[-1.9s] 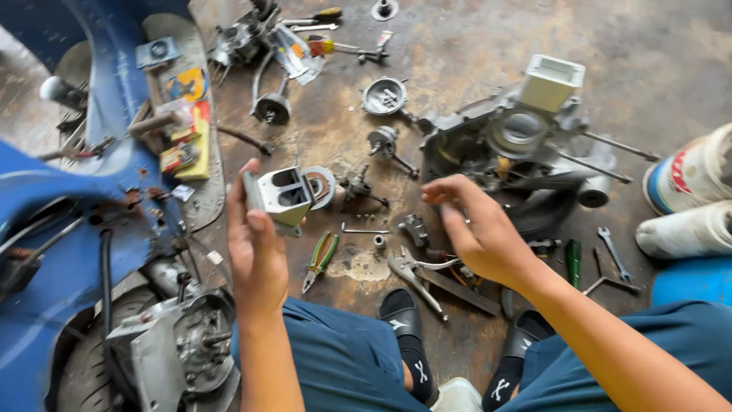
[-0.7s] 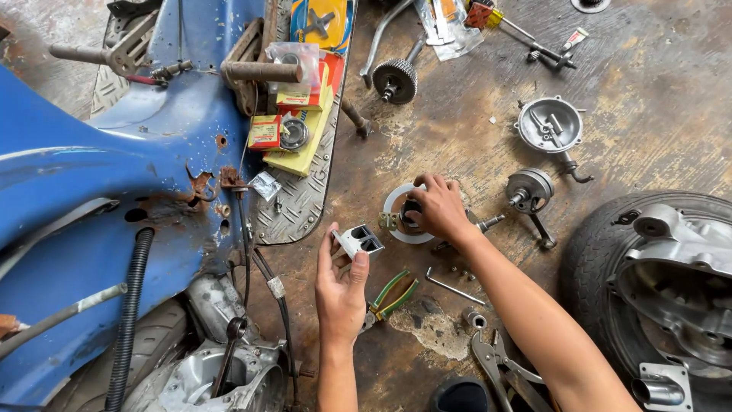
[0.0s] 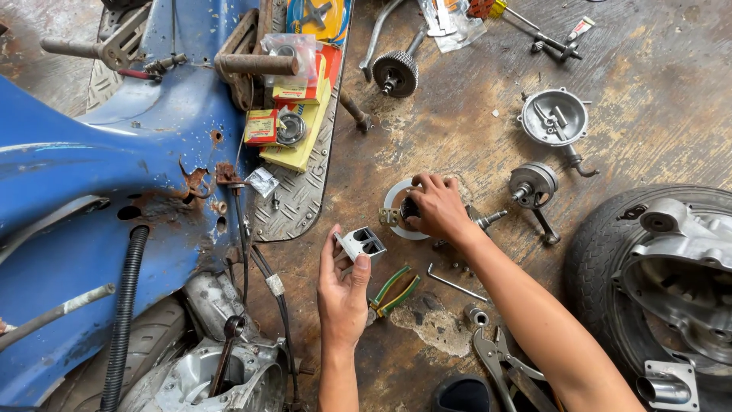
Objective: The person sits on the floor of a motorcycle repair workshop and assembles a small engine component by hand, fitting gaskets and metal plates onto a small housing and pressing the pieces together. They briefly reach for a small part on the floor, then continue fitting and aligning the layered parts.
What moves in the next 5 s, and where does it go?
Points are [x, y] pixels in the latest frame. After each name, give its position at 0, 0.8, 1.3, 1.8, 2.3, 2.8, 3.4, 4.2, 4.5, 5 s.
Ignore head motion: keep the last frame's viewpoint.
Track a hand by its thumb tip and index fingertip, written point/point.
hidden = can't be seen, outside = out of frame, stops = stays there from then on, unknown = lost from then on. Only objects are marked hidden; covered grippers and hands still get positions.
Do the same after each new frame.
metal reed valve housing: [361, 244] [369, 253] outside outside outside outside outside outside outside outside
dark carbon reed petal plate: [409, 207] [426, 208] outside outside outside outside outside outside outside outside
left hand: [368, 261]/[339, 229] [375, 275]/[343, 231] outside/[514, 372] outside outside outside outside outside outside outside
right hand: [409, 217]/[409, 188] [424, 230]/[425, 194] outside outside outside outside outside outside outside outside

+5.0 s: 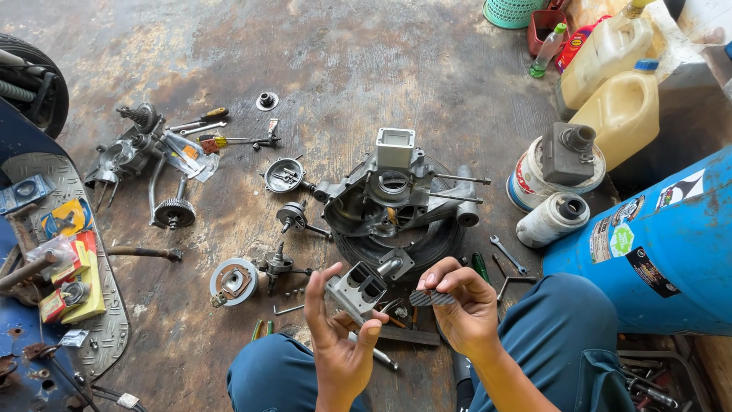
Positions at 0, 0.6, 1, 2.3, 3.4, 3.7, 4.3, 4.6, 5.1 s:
metal reed valve housing: [357, 291] [320, 319] [367, 330] [374, 348] stops
dark carbon reed petal plate: [431, 298] [412, 280] [444, 288] [420, 331] [394, 305] [387, 309] [378, 320] stops
left hand: [379, 320]/[317, 275] [326, 348]/[297, 290] [400, 353]/[337, 323] [398, 409]/[343, 339] [381, 309]/[386, 299] [379, 317]/[379, 303] [370, 322]/[371, 308] [371, 316]/[371, 304] [375, 315]/[373, 301]
right hand: [436, 300]/[443, 290] [418, 294]/[421, 280] [455, 304]/[460, 289] [423, 337]/[428, 329] [398, 304]/[398, 296] [394, 311]/[393, 302] [383, 321]/[382, 306] [383, 318]/[383, 304] [385, 317]/[388, 303]

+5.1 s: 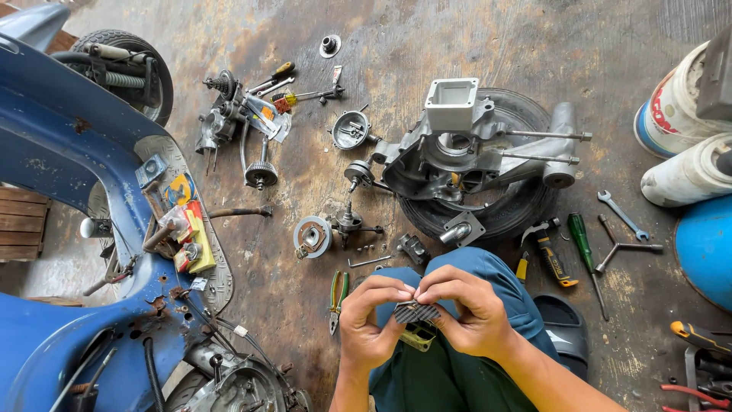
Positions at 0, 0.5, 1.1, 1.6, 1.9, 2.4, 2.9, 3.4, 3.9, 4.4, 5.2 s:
left hand: [412, 312]/[409, 298] [413, 321]/[406, 308] [408, 314]/[404, 309] [412, 324]/[405, 307] [412, 317]/[408, 301] [408, 314]/[407, 313] [411, 316]/[407, 305] [415, 316]/[410, 304] [412, 316]/[408, 309] [413, 314]/[411, 303] [415, 313]/[413, 303]
right hand: [425, 313]/[423, 303] [423, 317]/[425, 308] [424, 322]/[418, 319] [425, 317]/[419, 313] [424, 316]/[423, 306] [425, 319]/[424, 309] [426, 318]/[424, 309] [425, 321]/[424, 312] [429, 317]/[424, 311] [427, 320]/[426, 311] [428, 311]/[423, 301]

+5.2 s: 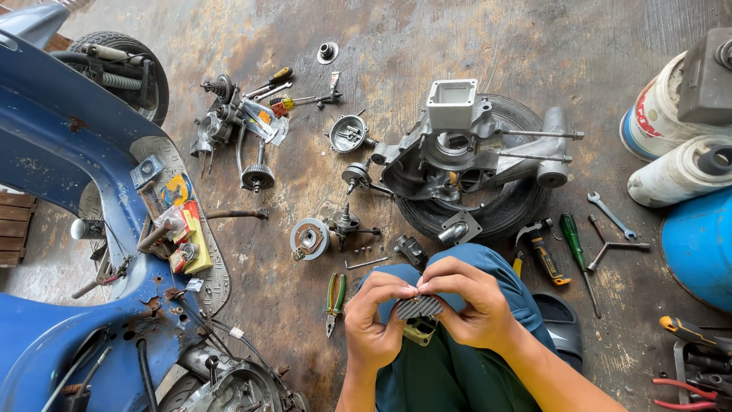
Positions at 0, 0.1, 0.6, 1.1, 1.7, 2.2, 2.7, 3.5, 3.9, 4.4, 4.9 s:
metal reed valve housing: [420, 328] [420, 328] [420, 328] [420, 328] [420, 328] [420, 328] [420, 328] [420, 328] [420, 328] [410, 327] [412, 311]
dark carbon reed petal plate: [419, 307] [419, 307] [421, 306] [419, 306] [424, 310] [433, 310] [419, 284] [412, 284] [430, 268] [443, 275] [464, 289]
left hand: [414, 305]/[413, 295] [415, 306]/[413, 295] [432, 314]/[412, 306] [440, 328]/[398, 295] [441, 317]/[412, 313] [432, 312]/[424, 310] [417, 296]/[407, 293] [398, 287]/[401, 286] [437, 346]/[388, 275] [440, 343]/[401, 297] [460, 326]/[421, 265]
right hand: [427, 304]/[422, 292] [429, 303]/[422, 293] [427, 304]/[422, 294] [429, 307]/[424, 295] [429, 310]/[423, 300] [431, 314]/[427, 301] [437, 295]/[440, 284] [428, 293]/[429, 286] [448, 279]/[450, 265] [460, 287]/[461, 264] [484, 301]/[486, 284]

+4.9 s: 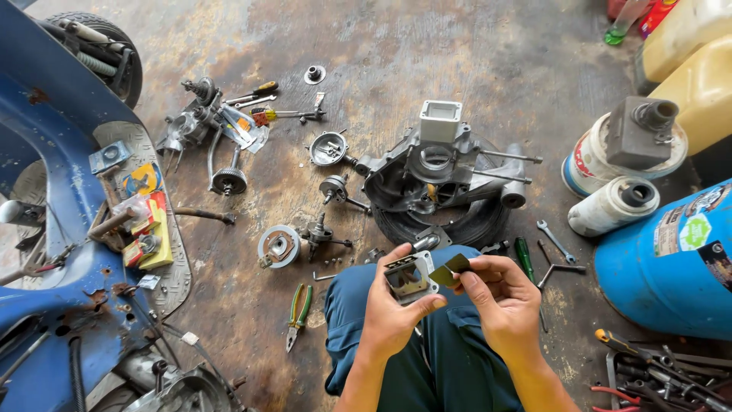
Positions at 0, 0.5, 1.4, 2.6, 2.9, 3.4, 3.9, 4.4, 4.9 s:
metal reed valve housing: [409, 278] [395, 274] [381, 281] [401, 250] [402, 250] [407, 252] [405, 254] [400, 253] [397, 252]
dark carbon reed petal plate: [450, 270] [428, 278] [420, 279] [440, 261] [439, 262] [427, 270] [421, 269] stops
left hand: [444, 304]/[409, 250] [428, 301]/[416, 255] [420, 309]/[410, 257] [430, 301]/[405, 254] [431, 302]/[400, 250] [426, 300]/[404, 249] [421, 300]/[404, 252] [412, 294]/[405, 252] [413, 294]/[402, 251]
right hand: [467, 281]/[469, 266] [449, 290]/[449, 281] [440, 290]/[438, 288] [439, 287]/[453, 278] [433, 291]/[446, 283] [447, 283]/[448, 280] [436, 279]/[448, 279] stops

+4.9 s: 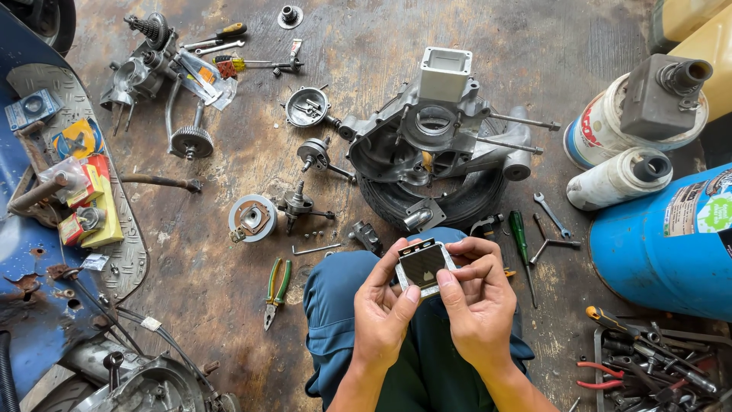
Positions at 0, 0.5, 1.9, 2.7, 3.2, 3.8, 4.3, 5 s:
metal reed valve housing: [424, 268] [425, 268] [429, 305] [437, 316] [440, 317] [447, 317] [453, 316] [424, 291]
left hand: [416, 294]/[403, 243] [418, 289]/[404, 243] [415, 334]/[404, 276] [414, 335]/[412, 294] [414, 336]/[419, 294] [421, 350]/[424, 292] [425, 347]/[430, 290] [418, 335]/[403, 258]
right hand: [440, 281]/[456, 283] [457, 285]/[461, 264] [446, 330]/[460, 314] [450, 328]/[464, 319] [451, 327]/[465, 319] [452, 329]/[464, 321] [451, 324]/[467, 322] [448, 315]/[458, 305]

